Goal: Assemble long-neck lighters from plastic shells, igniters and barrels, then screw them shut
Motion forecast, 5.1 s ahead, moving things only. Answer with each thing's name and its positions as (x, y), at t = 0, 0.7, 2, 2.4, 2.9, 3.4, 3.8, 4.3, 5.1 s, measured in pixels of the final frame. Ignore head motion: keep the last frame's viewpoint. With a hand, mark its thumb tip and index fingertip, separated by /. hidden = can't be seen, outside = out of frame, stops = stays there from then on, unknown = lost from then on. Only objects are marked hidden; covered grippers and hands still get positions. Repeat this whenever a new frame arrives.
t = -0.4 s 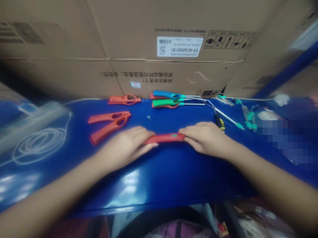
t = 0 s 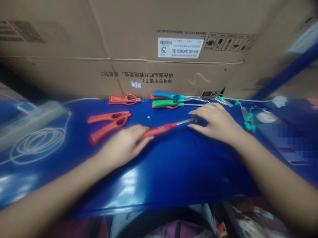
red long-neck lighter: (163, 129) (164, 135) (164, 140) (167, 140) (168, 139) (165, 140) (167, 141) (175, 143) (176, 145)
black and yellow screwdriver: (219, 122) (219, 122) (219, 122) (217, 117) (222, 104) (173, 129) (176, 126) (195, 113) (193, 124)
left hand: (152, 139)/(151, 135) (155, 143)/(155, 140) (156, 147)/(155, 142) (152, 145)/(155, 138) (149, 144)/(154, 139) (151, 146)/(155, 139) (154, 148)/(159, 139) (159, 150)/(164, 140) (158, 145)/(161, 145)
right hand: (189, 126)/(188, 116) (183, 133)/(178, 130) (181, 139)/(186, 137) (211, 120)/(218, 114) (210, 107)/(211, 109) (170, 134)/(167, 125) (173, 128)/(169, 123) (190, 113)/(188, 114) (193, 119)/(192, 125)

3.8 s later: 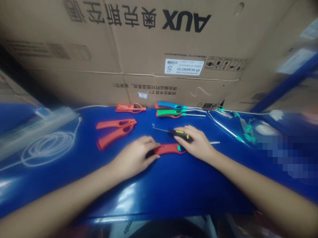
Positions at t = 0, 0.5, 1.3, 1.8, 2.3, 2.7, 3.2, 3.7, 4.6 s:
red long-neck lighter: (171, 149) (179, 151) (181, 153) (182, 152) (178, 154) (176, 154) (180, 153) (178, 153) (175, 153)
black and yellow screwdriver: (181, 135) (198, 124) (197, 133) (201, 134) (188, 136) (183, 130) (194, 124) (185, 128) (179, 133)
left hand: (159, 155)/(163, 147) (163, 157)/(169, 147) (163, 152)/(166, 152) (164, 157)/(168, 157) (168, 164)/(169, 164) (171, 170)/(171, 157) (166, 160)/(168, 159) (167, 164)/(171, 147) (165, 161)/(170, 150)
right hand: (177, 136)/(174, 131) (193, 123)/(191, 124) (197, 129)/(195, 134) (196, 132)/(197, 136) (181, 147)/(179, 117) (176, 143)/(181, 113) (184, 133)/(196, 105) (177, 139)/(182, 110) (173, 143)/(175, 118)

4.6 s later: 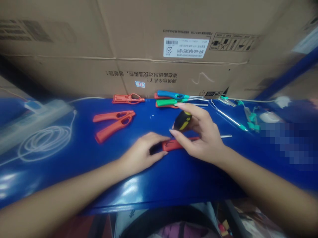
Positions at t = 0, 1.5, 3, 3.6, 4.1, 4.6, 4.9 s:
red long-neck lighter: (176, 144) (191, 147) stops
black and yellow screwdriver: (182, 122) (197, 125) (197, 129) (195, 125) (203, 129) (196, 126) (194, 128)
left hand: (166, 152)/(171, 141) (185, 159)/(188, 145) stops
right hand: (174, 134)/(176, 106) (195, 124)/(187, 108) (195, 134)/(184, 117) (200, 123)/(186, 110) (195, 131)/(190, 118) (203, 126)/(187, 115) (203, 129)/(185, 119)

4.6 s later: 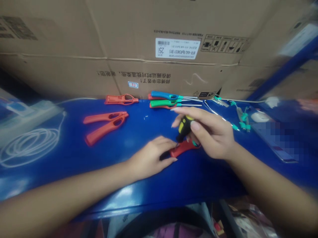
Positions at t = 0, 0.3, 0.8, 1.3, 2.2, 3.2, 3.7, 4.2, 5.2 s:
red long-neck lighter: (185, 147) (183, 148) (184, 148) (183, 148) (183, 148) (182, 149) (178, 131) (174, 110) (173, 111)
black and yellow screwdriver: (184, 127) (182, 130) (193, 132) (183, 130) (188, 135) (187, 131) (220, 95) (231, 95) (217, 111)
left hand: (177, 160)/(181, 148) (177, 159)/(181, 148) (177, 160)/(181, 149) (177, 160)/(181, 149) (178, 159)/(182, 149) (175, 159)/(177, 154) (163, 137)/(167, 132) (161, 115)/(164, 115) (163, 115)/(164, 111)
right hand: (191, 128)/(175, 117) (191, 130)/(173, 121) (184, 135)/(177, 122) (190, 132)/(173, 122) (187, 134)/(175, 123) (181, 139)/(169, 125) (208, 99)/(211, 95) (221, 95)/(224, 97) (215, 116)/(211, 113)

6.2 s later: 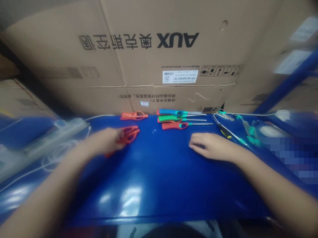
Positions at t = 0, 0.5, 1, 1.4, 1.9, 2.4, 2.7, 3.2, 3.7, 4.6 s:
red plastic shell half: hidden (167, 160) (170, 149) (174, 150) (173, 151) (172, 150) stops
red plastic shell half: hidden hidden (170, 155) (175, 155) (176, 167) (174, 163) stops
right hand: (192, 147)/(193, 150) (181, 167)/(177, 163) (187, 152)/(189, 153) (193, 144)/(195, 147) (189, 160)/(195, 161) (185, 158)/(187, 157) (184, 154)/(185, 155) (185, 158)/(185, 157) (185, 158)/(185, 156) (183, 157)/(177, 152)

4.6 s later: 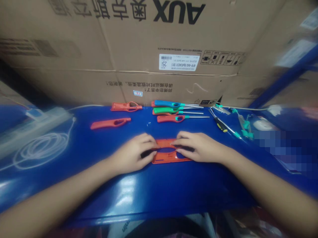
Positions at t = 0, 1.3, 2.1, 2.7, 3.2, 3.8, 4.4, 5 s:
red plastic shell half: (165, 143) (170, 142) (156, 136) stops
red plastic shell half: (169, 157) (169, 157) (170, 156) (168, 155) (155, 148) (159, 149) stops
metal barrel with wires and teal tip: (227, 126) (228, 125) (225, 124) (225, 117) (201, 117) (174, 141) (173, 141) (172, 146)
left hand: (155, 153)/(162, 150) (153, 150)/(161, 148) (156, 160)/(161, 152) (154, 160)/(157, 155) (141, 152)/(146, 148) (153, 140)/(158, 141) (154, 149)/(156, 144) (151, 145)/(155, 142)
right hand: (179, 152)/(172, 146) (225, 125)/(224, 124) (222, 125)/(224, 125) (222, 116)/(221, 114) (202, 123)/(202, 122) (182, 141)/(181, 141) (181, 142)/(178, 143) (178, 147)/(175, 148)

